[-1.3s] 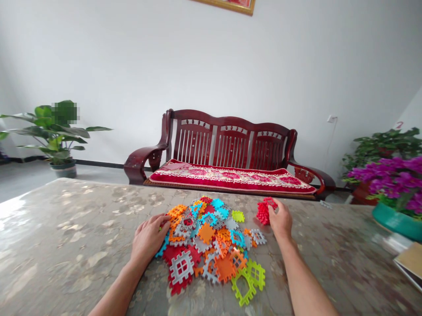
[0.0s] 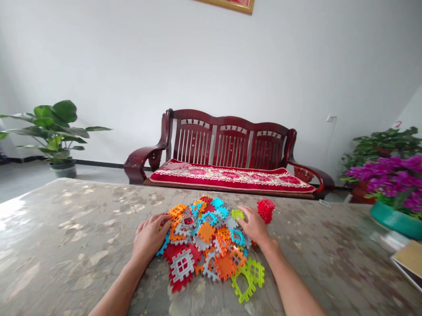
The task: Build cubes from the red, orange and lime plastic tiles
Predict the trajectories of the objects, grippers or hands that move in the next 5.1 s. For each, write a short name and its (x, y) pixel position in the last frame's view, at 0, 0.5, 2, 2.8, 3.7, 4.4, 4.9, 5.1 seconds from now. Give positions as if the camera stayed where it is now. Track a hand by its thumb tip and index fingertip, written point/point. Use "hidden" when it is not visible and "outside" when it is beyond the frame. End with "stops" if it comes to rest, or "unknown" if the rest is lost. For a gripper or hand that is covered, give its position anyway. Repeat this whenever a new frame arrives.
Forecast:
left hand: (167, 221)/(171, 219) (168, 221)/(171, 219) (168, 221)/(171, 219) (168, 221)/(172, 219) (160, 236)/(158, 227) stops
right hand: (241, 219)/(237, 209) (234, 222)/(231, 225) (220, 244)/(212, 236) (254, 226)/(249, 222) (254, 232)/(250, 228) stops

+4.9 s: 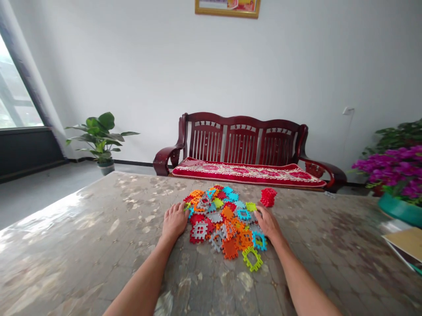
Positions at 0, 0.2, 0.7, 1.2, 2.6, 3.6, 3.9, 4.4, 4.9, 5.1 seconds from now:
red tile with cutout: hidden hidden hidden hidden hidden hidden hidden (230, 206) (232, 205) (235, 199)
solid red tile: hidden hidden hidden hidden (199, 230) (189, 227) stops
pile of colourful plastic tiles: (222, 221) (222, 221) (222, 221) (222, 221) (218, 217) (214, 213) stops
left hand: (187, 210)/(185, 204) (187, 210)/(185, 204) (184, 209)/(185, 204) (183, 206)/(186, 202) (241, 256)/(250, 233) (191, 196)/(190, 191) (180, 198)/(176, 196) (183, 196)/(184, 192) (184, 197)/(186, 196) (184, 198)/(187, 196)
right hand: (255, 211)/(253, 208) (256, 211)/(253, 207) (245, 207)/(244, 200) (245, 212)/(240, 205) (245, 207)/(241, 201) (243, 204)/(239, 201) (237, 205)/(233, 199) (233, 207)/(229, 200) (235, 206)/(229, 202) (239, 200)/(235, 199)

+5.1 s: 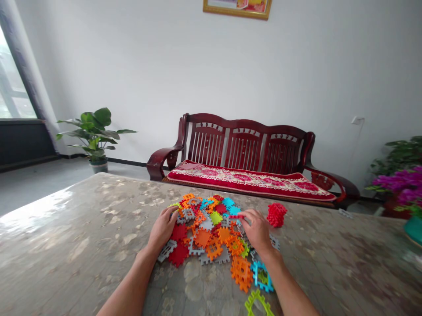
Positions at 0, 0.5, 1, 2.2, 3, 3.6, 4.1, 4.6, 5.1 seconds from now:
red tile with cutout: (238, 217) (253, 222) (253, 223) (287, 203) (278, 208) (275, 207) hidden hidden hidden
right hand: (242, 218)/(237, 216) (260, 227)/(252, 217) (258, 229)/(252, 217) (287, 207)/(293, 203) (280, 209)/(288, 203) (269, 209)/(277, 194) (274, 214)/(272, 203) (271, 216)/(270, 207) (277, 226)/(268, 199)

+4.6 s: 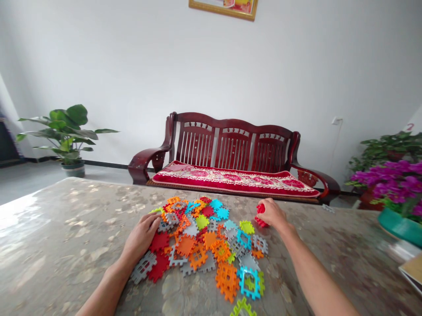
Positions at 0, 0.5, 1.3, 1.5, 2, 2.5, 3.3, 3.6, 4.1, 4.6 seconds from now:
right hand: (259, 216)/(259, 207) (265, 226)/(256, 198) (265, 223)/(254, 207) (266, 223)/(256, 209) (265, 221)/(260, 196) (259, 216)/(279, 200) (261, 210)/(272, 202) (261, 210)/(271, 197) (273, 226)/(256, 200) (270, 225)/(259, 213)

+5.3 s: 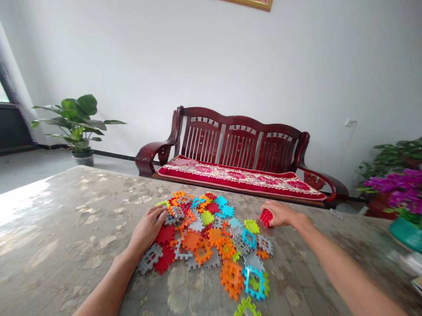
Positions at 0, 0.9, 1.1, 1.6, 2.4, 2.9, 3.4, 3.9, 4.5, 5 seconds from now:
left hand: (166, 211)/(169, 210) (166, 211)/(170, 211) (166, 211)/(170, 211) (166, 211)/(170, 212) (166, 211)/(169, 211) (165, 211)/(169, 211) (166, 211)/(169, 211) (166, 212)/(171, 210) (162, 214)/(165, 214) (168, 243)/(173, 225)
right hand: (272, 225)/(264, 216) (264, 215)/(290, 207) (265, 215)/(287, 207) (264, 211)/(283, 204) (264, 212)/(279, 204) (270, 209)/(277, 204) (277, 210)/(284, 205) (244, 218)/(240, 214) (195, 259)/(186, 244) (213, 237)/(209, 235)

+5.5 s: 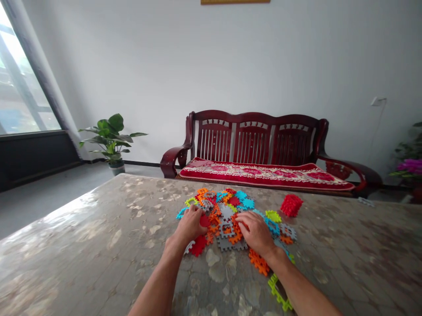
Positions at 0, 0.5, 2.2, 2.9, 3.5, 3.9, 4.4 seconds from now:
solid red tile: (204, 220) (220, 212) (293, 199) hidden hidden hidden hidden
solid red tile: (198, 246) (198, 246) (198, 246) (198, 246) (200, 248) (207, 225) (235, 217)
left hand: (203, 229)/(204, 217) (229, 217)/(220, 207) unknown
right hand: (241, 223)/(235, 222) (231, 228)/(231, 207) (295, 198)/(302, 192) (255, 211)/(251, 209) (254, 213)/(247, 212) (253, 213)/(246, 213) (234, 222)/(233, 213)

